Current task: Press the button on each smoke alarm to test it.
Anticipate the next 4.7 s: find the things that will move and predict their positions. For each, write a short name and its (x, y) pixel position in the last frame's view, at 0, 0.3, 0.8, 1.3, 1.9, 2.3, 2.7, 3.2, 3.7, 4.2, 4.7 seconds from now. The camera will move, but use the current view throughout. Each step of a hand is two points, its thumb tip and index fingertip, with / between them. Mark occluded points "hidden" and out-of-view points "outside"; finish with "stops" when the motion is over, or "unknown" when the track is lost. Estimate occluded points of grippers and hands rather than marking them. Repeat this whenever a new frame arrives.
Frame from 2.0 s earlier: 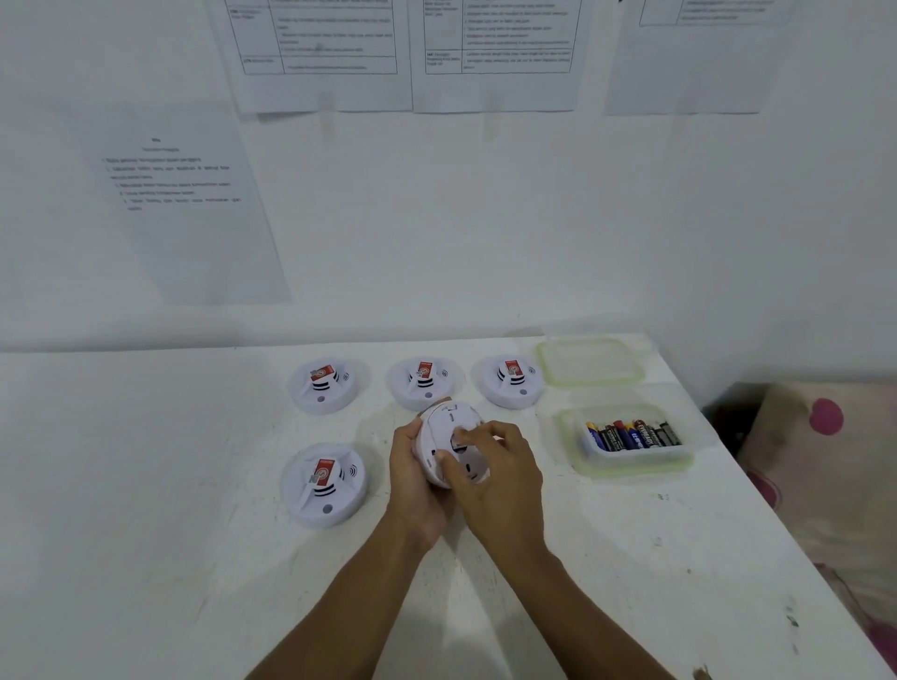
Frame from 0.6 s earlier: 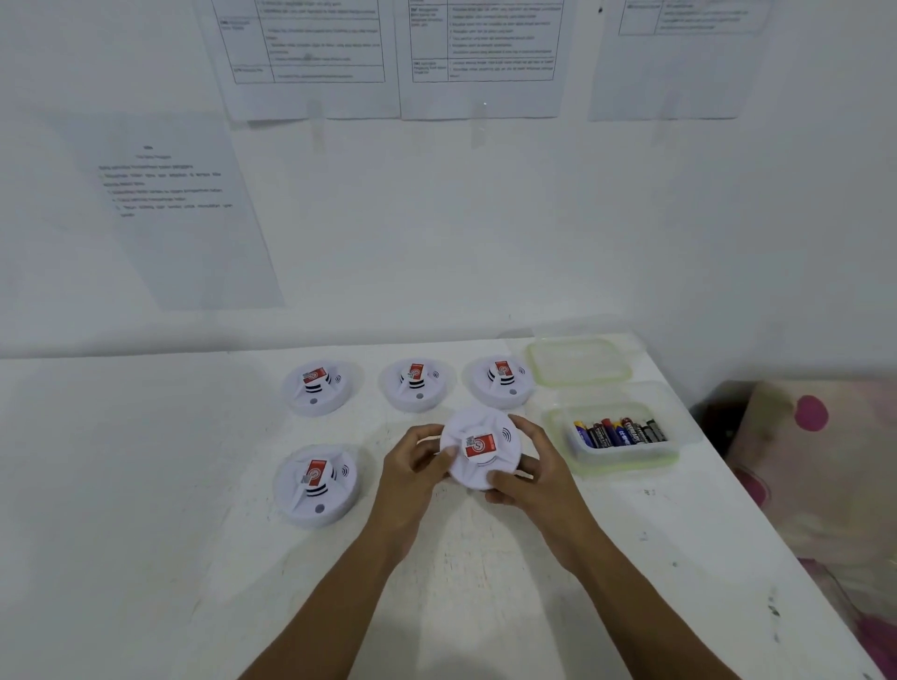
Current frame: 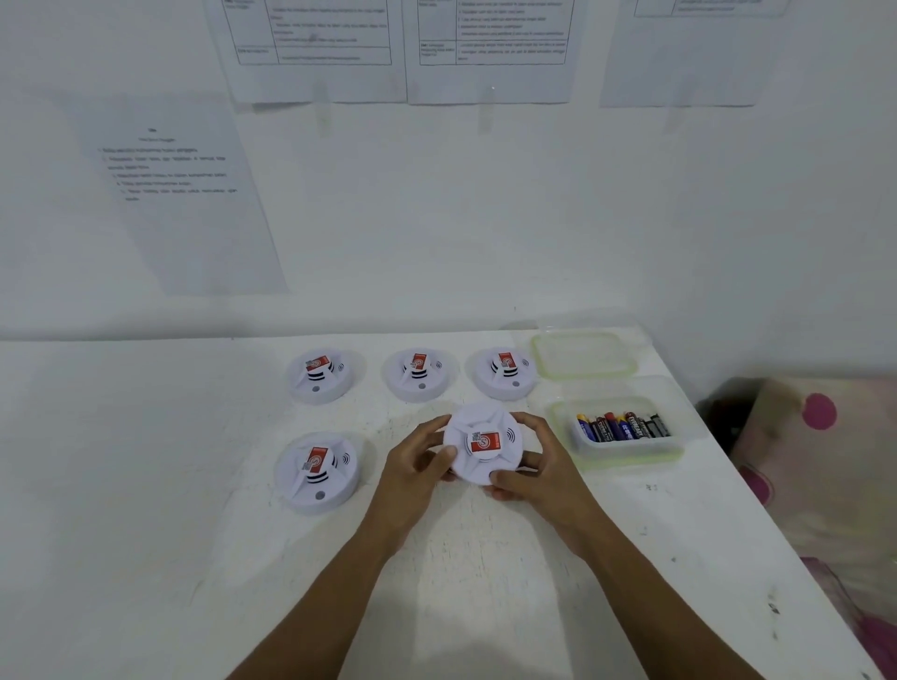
left hand: (456, 442)/(457, 414) (470, 456)/(466, 411) (473, 467)/(456, 423) (472, 464)/(458, 419) (483, 479)/(468, 417) (480, 484)/(463, 425) (481, 486)/(461, 429) (483, 486)/(467, 430) (480, 489)/(465, 430) stops
right hand: (490, 476)/(502, 419) (492, 477)/(506, 417) (492, 476)/(507, 418) (490, 478)/(507, 418) (494, 479)/(508, 420) (493, 486)/(508, 428) (493, 488)/(507, 431) stops

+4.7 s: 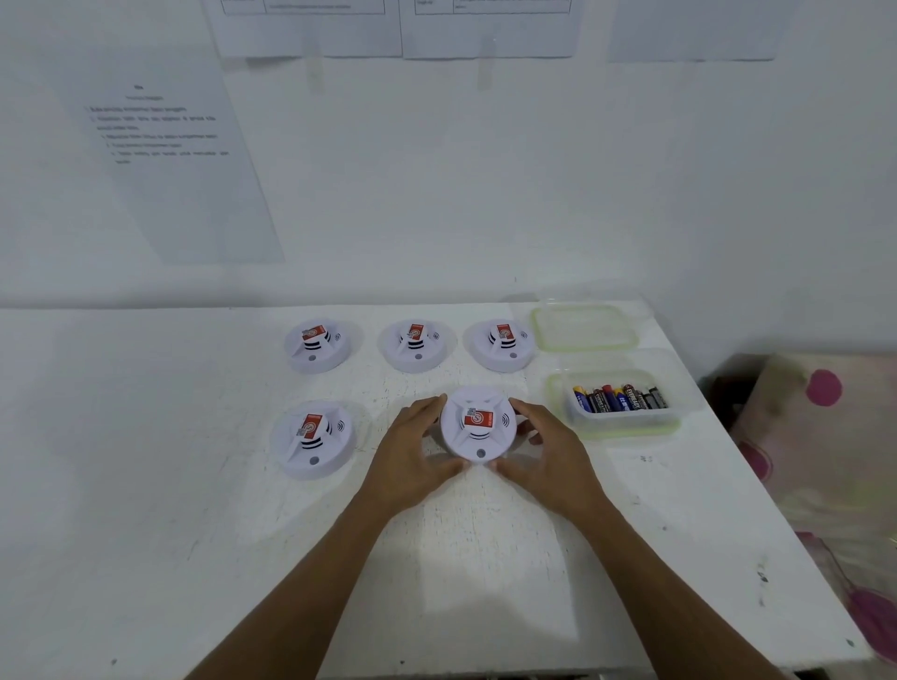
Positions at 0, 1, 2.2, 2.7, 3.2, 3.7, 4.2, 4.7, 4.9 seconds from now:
white round smoke alarm: (313, 437) (313, 437) (311, 419) (326, 416) (325, 423) (328, 422) (330, 421) stops
left hand: (472, 456)/(454, 398) (477, 449)/(459, 404) (301, 458)/(295, 386) (302, 426)/(307, 393) (303, 430)/(306, 395) (305, 428)/(312, 396) (309, 461)/(304, 394) (315, 462)/(308, 401) (317, 457)/(307, 399)
right hand: (489, 460)/(501, 407) (485, 460)/(502, 401) (303, 451)/(333, 404) (321, 447)/(329, 393) (324, 453)/(327, 402) (324, 452)/(332, 397) (324, 460)/(349, 396) stops

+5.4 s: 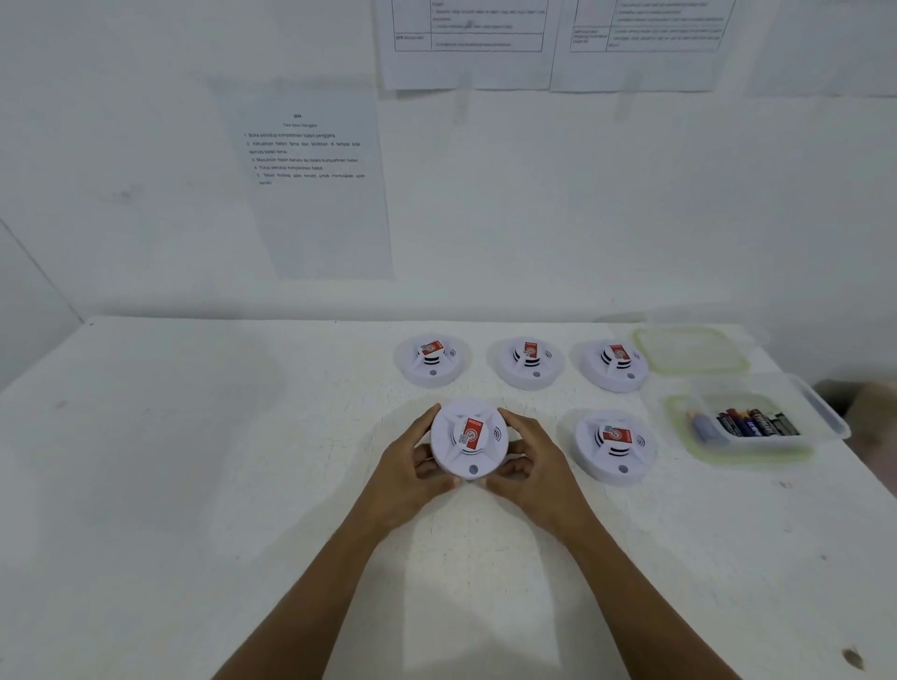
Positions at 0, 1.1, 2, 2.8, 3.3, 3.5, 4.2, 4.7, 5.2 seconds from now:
white round smoke alarm: (469, 437) (469, 438) (468, 439) (464, 454) stops
white round smoke alarm: (432, 359) (432, 359) (432, 359) (432, 359) (432, 359) (432, 359) (437, 340) (449, 340) (457, 342)
left hand: (462, 472)/(445, 416) (466, 465)/(444, 411) (467, 458)/(431, 431) (457, 484)/(439, 422) (425, 409)/(403, 376) (428, 390)/(404, 350) (435, 371)/(418, 321) (434, 356)/(423, 314) (441, 359)/(431, 317)
right hand: (474, 471)/(493, 415) (475, 471)/(493, 412) (475, 473)/(492, 415) (472, 487)/(482, 442) (474, 410)/(478, 391) (462, 382)/(464, 366) (437, 363)/(462, 330) (448, 362)/(469, 318) (451, 367)/(477, 321)

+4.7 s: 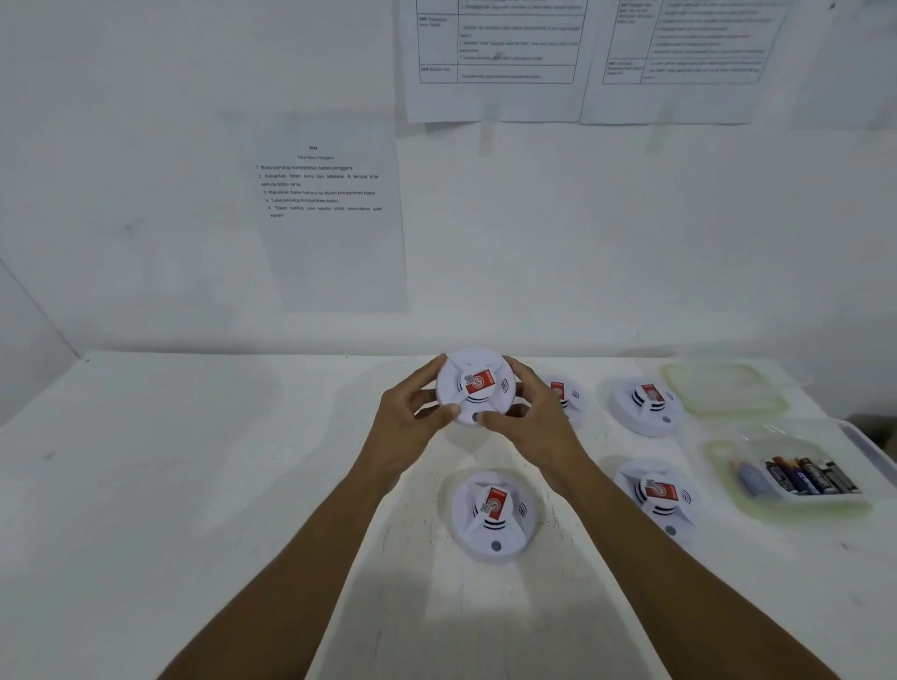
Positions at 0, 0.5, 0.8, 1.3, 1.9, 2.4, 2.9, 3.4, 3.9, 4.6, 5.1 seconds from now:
white round smoke alarm: (475, 386) (485, 389) (486, 390) (482, 394) (474, 407) (464, 412) stops
left hand: (460, 405)/(446, 358) (468, 410)/(457, 362) (470, 411)/(457, 361) (478, 432)/(459, 365) (469, 439)/(453, 381) (457, 441)/(445, 391) stops
right hand: (474, 411)/(495, 361) (479, 418)/(504, 365) (483, 418)/(505, 366) (490, 434)/(502, 369) (482, 444)/(493, 385) stops

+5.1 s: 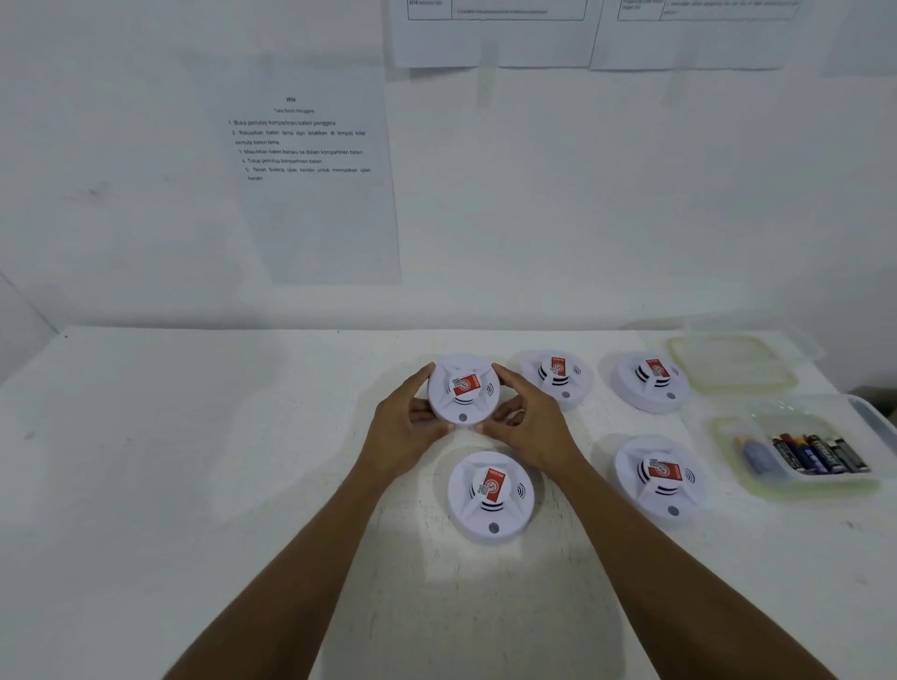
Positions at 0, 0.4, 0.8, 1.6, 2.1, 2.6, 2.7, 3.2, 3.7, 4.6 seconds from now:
white round smoke alarm: (464, 388) (450, 379) (443, 379) stops
white round smoke alarm: (556, 377) (556, 377) (556, 377) (556, 377) (570, 356) (590, 358) (592, 360) (595, 371) (603, 374) (602, 375)
left hand: (453, 423)/(437, 370) (446, 411)/(435, 365) (440, 406)/(423, 375) (534, 394)/(521, 351) (555, 381)/(548, 330) (581, 376)/(555, 336) (581, 379)/(558, 337) (579, 389)/(556, 344) (586, 389)/(562, 347) (595, 416)/(573, 346)
right hand: (477, 422)/(491, 365) (461, 411)/(473, 361) (453, 406)/(467, 369) (587, 370)/(583, 349) (575, 386)/(583, 358) (587, 389)/(601, 331) (586, 391)/(603, 333) (591, 404)/(608, 341) (599, 405)/(619, 342) (610, 422)/(621, 345)

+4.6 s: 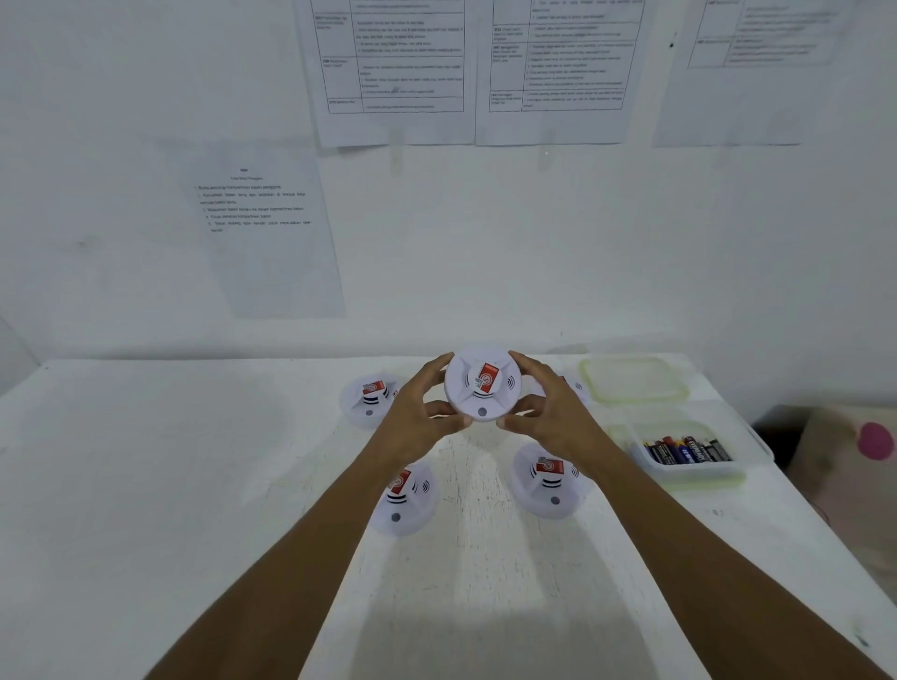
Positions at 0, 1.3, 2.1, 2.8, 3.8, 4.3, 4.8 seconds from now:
white round smoke alarm: (482, 380) (488, 381) (485, 380) (486, 380) (472, 388) (472, 377) (501, 366)
left hand: (477, 415)/(460, 357) (480, 416)/(464, 358) (477, 415)/(462, 358) (477, 414)/(460, 356) (462, 423)/(457, 399) (466, 413)/(459, 390) (513, 400)/(499, 356)
right hand: (493, 421)/(505, 357) (500, 420)/(510, 356) (497, 420)/(508, 356) (496, 418)/(507, 355) (483, 421)/(486, 395) (485, 411)/(489, 388) (570, 372)/(561, 352)

